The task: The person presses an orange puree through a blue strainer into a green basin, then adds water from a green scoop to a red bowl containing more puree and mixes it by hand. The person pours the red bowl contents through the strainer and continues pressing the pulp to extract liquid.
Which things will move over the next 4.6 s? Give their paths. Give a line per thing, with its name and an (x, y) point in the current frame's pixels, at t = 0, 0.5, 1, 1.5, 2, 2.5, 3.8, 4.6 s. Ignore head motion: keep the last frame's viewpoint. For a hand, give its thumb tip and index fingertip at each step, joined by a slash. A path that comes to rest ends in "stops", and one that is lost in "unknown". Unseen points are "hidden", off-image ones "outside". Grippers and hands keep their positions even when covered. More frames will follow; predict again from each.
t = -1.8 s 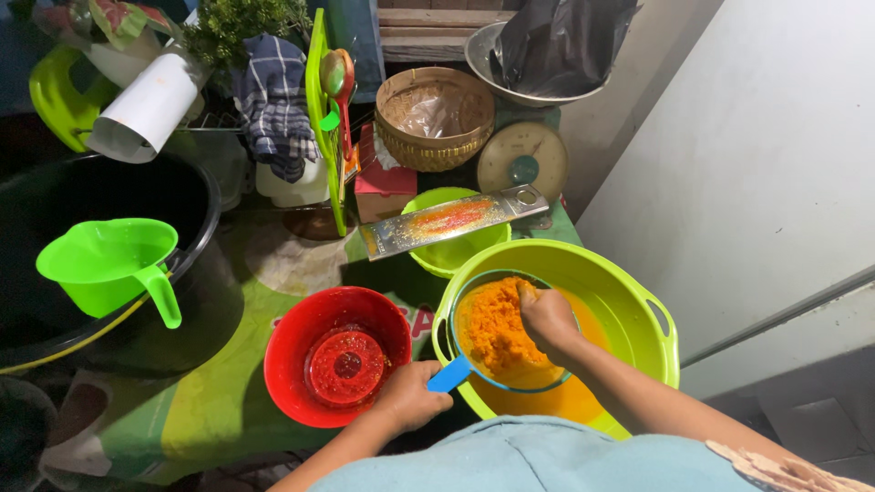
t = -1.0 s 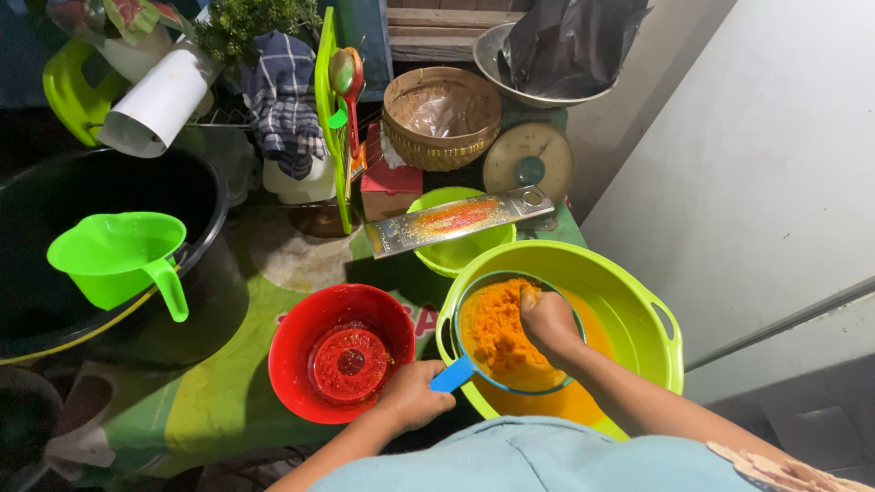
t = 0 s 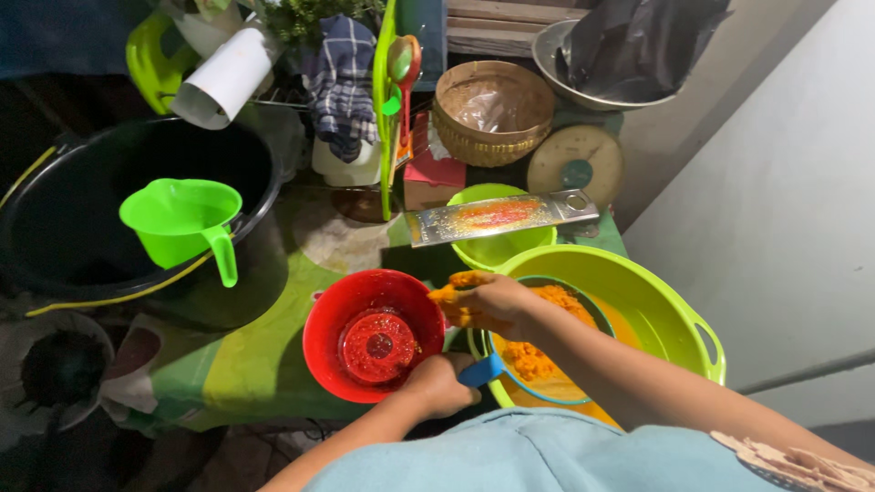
lump of orange pulp: (453, 295) (387, 341) stops
left hand: (473, 397)/(475, 375) (471, 395)/(470, 383) stops
right hand: (452, 296)/(445, 285) (518, 305)/(528, 281) (519, 362)/(520, 342) (550, 306)/(539, 314) (540, 302)/(547, 325) (537, 303)/(543, 326) (536, 310)/(529, 316) (540, 280)/(550, 319)

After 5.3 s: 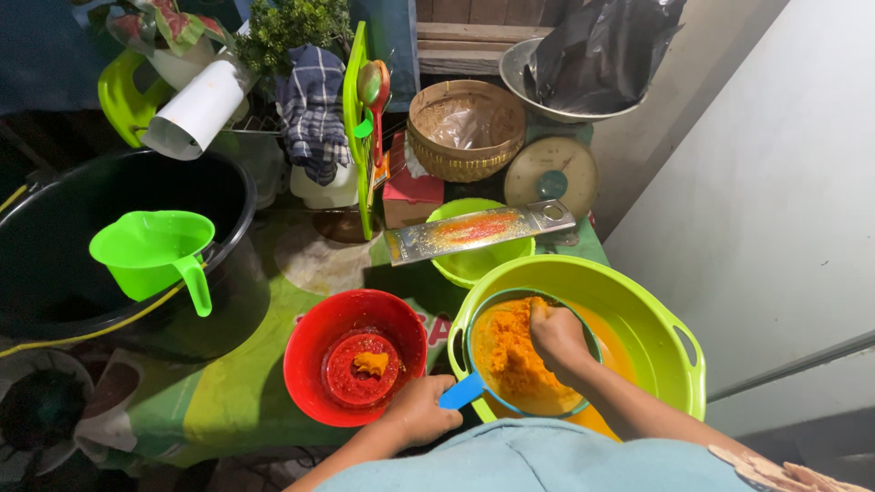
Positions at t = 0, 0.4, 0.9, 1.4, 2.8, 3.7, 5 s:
right hand: (536, 303)/(536, 335) (534, 308)/(536, 336) (491, 321)/(483, 310) (456, 305)/(446, 297) (522, 334)/(513, 336) (523, 315)/(519, 317) (511, 326)/(520, 335)

